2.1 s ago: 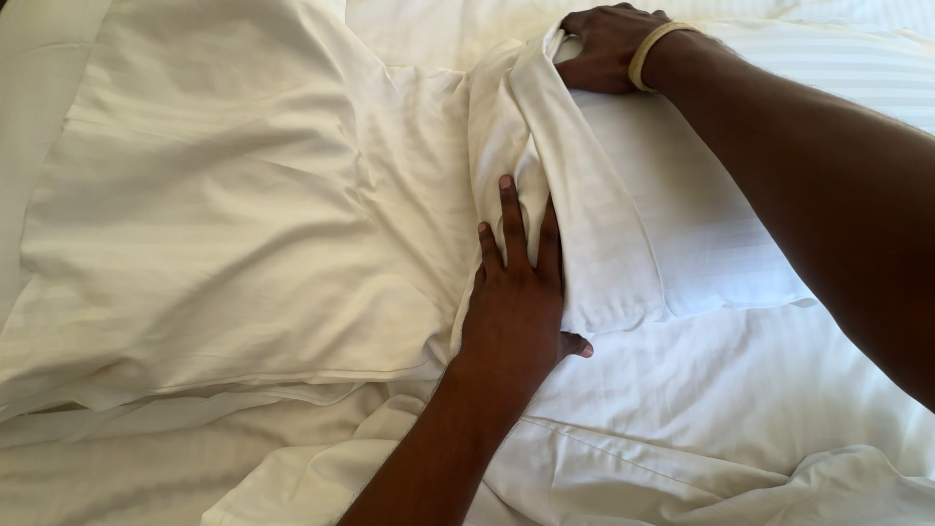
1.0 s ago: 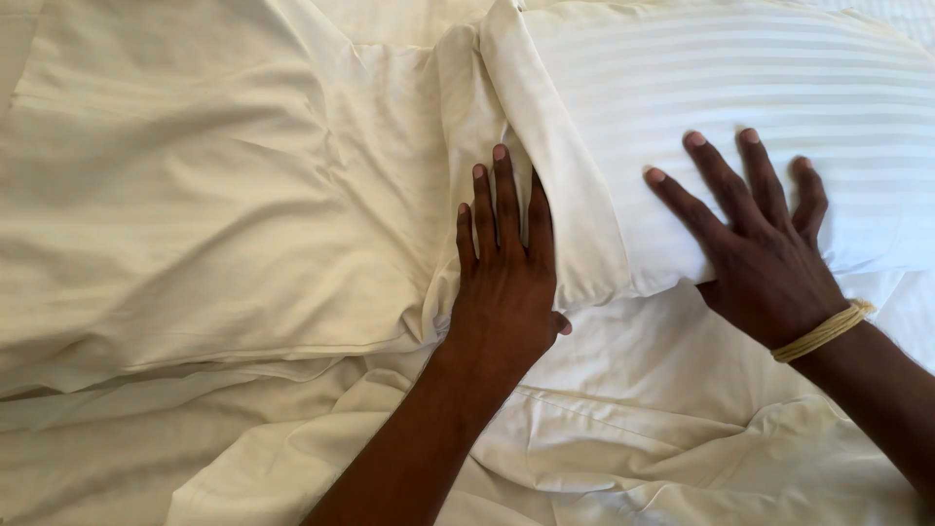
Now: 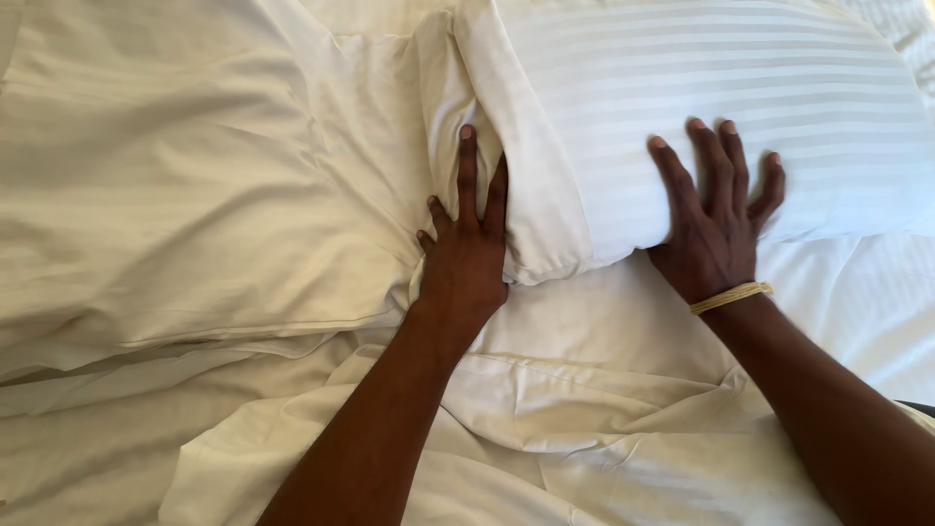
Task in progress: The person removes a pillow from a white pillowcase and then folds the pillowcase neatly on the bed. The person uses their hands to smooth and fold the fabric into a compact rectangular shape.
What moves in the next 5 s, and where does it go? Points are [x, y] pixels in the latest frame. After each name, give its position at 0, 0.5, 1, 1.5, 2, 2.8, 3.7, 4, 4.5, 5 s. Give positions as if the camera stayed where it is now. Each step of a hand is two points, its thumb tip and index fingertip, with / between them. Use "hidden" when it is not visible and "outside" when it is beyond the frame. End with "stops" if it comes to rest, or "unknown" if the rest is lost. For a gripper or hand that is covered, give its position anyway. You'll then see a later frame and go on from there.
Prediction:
white striped pillow: [701, 124] [712, 106] [731, 104] [734, 137] [751, 146] [793, 140] [834, 223] [809, 237] [795, 229] [789, 233]
white pillowcase: [285, 168] [282, 167] [292, 172] [283, 166] [270, 156] [268, 152] [298, 172] [292, 191] [297, 182] [311, 173]
left hand: [521, 275]/[505, 142] [524, 269]/[510, 134] [450, 222]/[480, 125] [385, 239]/[379, 132] [533, 326]/[485, 165] [519, 289]/[484, 162] [505, 319]/[524, 201] [528, 202]/[450, 138] [576, 156]/[454, 125] [558, 169]/[459, 123]
right hand: [648, 210]/[649, 138] [682, 191]/[673, 117] [754, 195]/[692, 118] [774, 180]/[748, 99] [599, 251]/[657, 96] [672, 193]/[656, 176] [649, 223]/[666, 151] [616, 244]/[613, 199] [626, 219]/[617, 195] [625, 226]/[616, 214]

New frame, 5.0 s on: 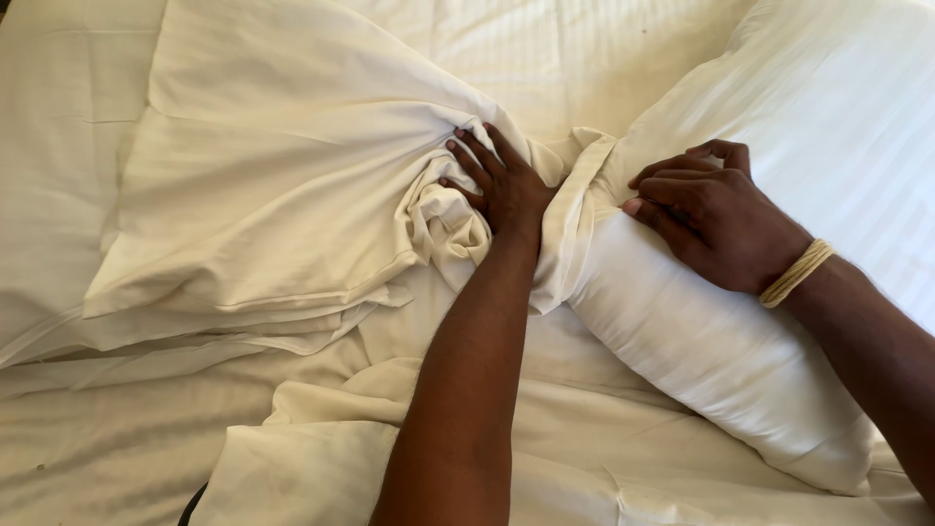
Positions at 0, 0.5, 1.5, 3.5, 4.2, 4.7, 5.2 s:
white striped pillow: [804, 212] [821, 197] [851, 202] [601, 123] [123, 174] outside outside
white pillowcase: [343, 168] [483, 112] [483, 99] [454, 119] stops
left hand: [577, 163]/[481, 120] [585, 163]/[615, 126] [562, 203]/[543, 189] [546, 177]/[490, 57] outside [93, 198]/outside outside
right hand: [637, 209]/[630, 200] [637, 203]/[644, 206] [649, 197]/[659, 182] unknown

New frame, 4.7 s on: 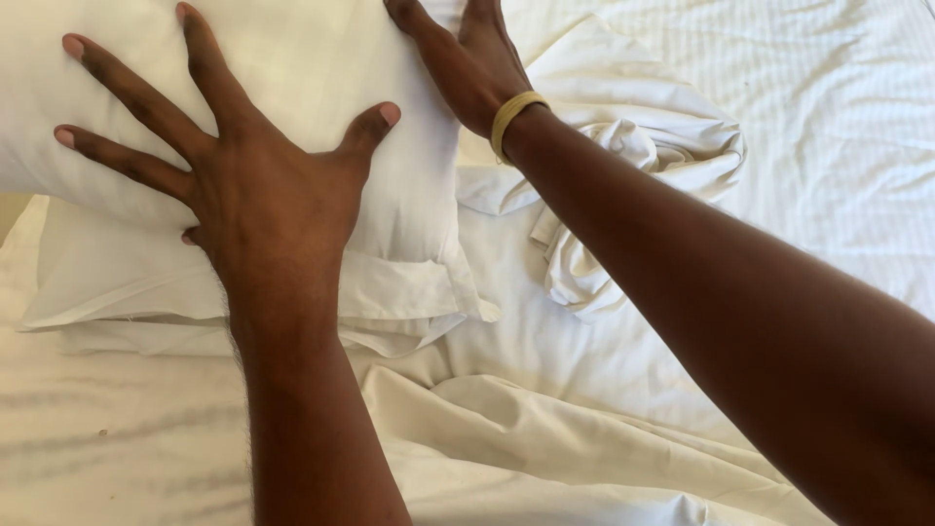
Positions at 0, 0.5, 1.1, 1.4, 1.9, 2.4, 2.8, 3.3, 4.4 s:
white striped pillow: [263, 80] [267, 66] outside stops
white pillowcase: [621, 146] [621, 146] [621, 146] [621, 146] [655, 173] [650, 219] [659, 201] [661, 218] [695, 230]
left hand: [384, 121]/[174, 10] [226, 98]/[260, 77] [411, 18]/outside [686, 274]/[665, 207] [638, 315]/[668, 309] [699, 390]/[652, 340] [741, 336]/[760, 273] [694, 404]/[672, 308] [616, 269]/[606, 192]
right hand: [395, 3]/outside outside/[365, 12] [655, 211]/[644, 141] [779, 388]/[771, 303] [745, 385]/[768, 301] [852, 344]/[828, 325] [811, 343]/[881, 255] [839, 367]/[833, 309] outside

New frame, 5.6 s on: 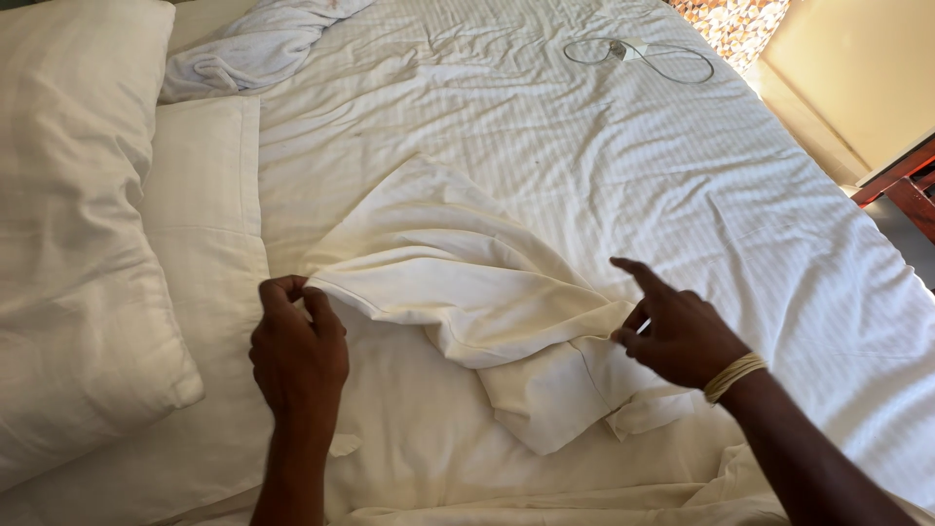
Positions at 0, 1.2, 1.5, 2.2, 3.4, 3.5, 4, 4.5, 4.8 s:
white pillowcase: [482, 300] [546, 289] [550, 311] [503, 323] [513, 236] [512, 235] [523, 257] [492, 256] [498, 265]
left hand: [312, 288]/[302, 288] [196, 262]/[173, 262] [287, 260]/[241, 240] [307, 200]/[299, 196] [367, 348]/[371, 351] [364, 355]/[367, 359] [352, 358]/[351, 366] [603, 410]/[572, 320] [560, 375]/[556, 338]

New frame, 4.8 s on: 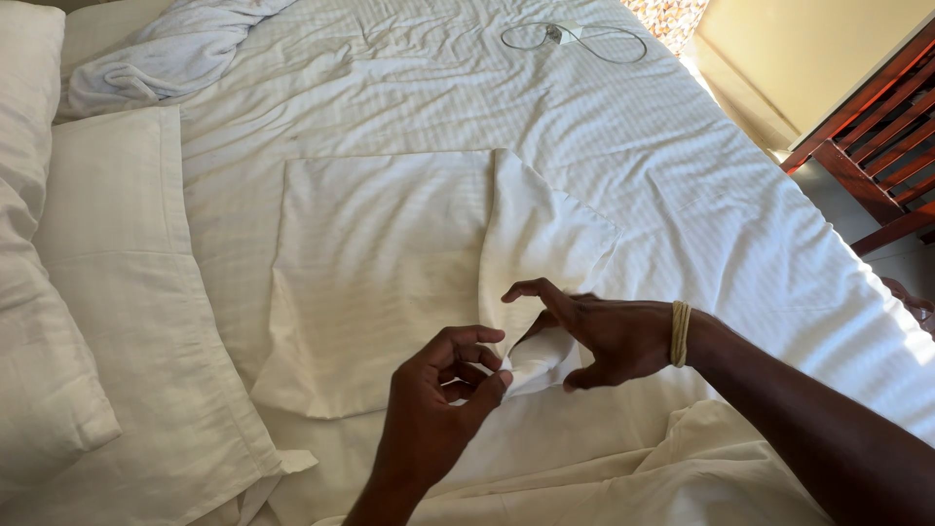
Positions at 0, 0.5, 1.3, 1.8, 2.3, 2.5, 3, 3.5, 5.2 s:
white pillowcase: [431, 270] [416, 277] [418, 280] [408, 286] [408, 280] [405, 281] [405, 301] [452, 274] [434, 187]
left hand: [501, 377]/[496, 339] [449, 409]/[461, 390] [453, 376]/[454, 358] [457, 396]/[446, 399] [494, 397]/[483, 392] [492, 408]/[482, 402] [504, 488]/[474, 488] [394, 412]/[334, 390] [181, 233]/[200, 223]
right hand: [564, 387]/[503, 301] [548, 292]/[534, 268] [497, 392]/[489, 354] [559, 287]/[527, 247] [526, 395]/[500, 349] [536, 371]/[515, 369] [583, 300]/[549, 288] [692, 202]/[694, 175] [686, 139]/[681, 113]

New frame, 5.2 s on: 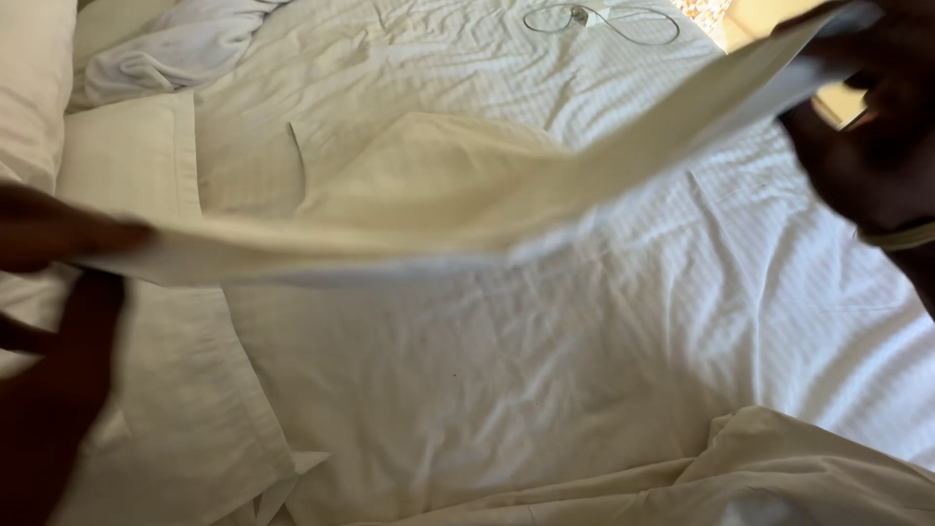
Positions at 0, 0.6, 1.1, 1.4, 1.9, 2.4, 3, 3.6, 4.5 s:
white pillowcase: [446, 197] [473, 324] [407, 82] [435, 211] [437, 260] [441, 284] [433, 291] [424, 316] [424, 316]
left hand: [190, 248]/[209, 237] outside/[362, 515] [150, 53]/[167, 35] [313, 375]/[315, 366] [327, 467]/[334, 439] [381, 496]/[363, 455] [362, 491]/[385, 465] [394, 392]/[357, 305] [393, 430]/[353, 335]
right hand: [718, 148]/[712, 121] [718, 414]/[676, 427] [706, 12]/[684, 7] [679, 242]/[640, 241] [664, 369]/[621, 337] [623, 360]/[606, 323] [664, 370]/[634, 355] [509, 448]/[474, 373] [661, 340]/[631, 282]

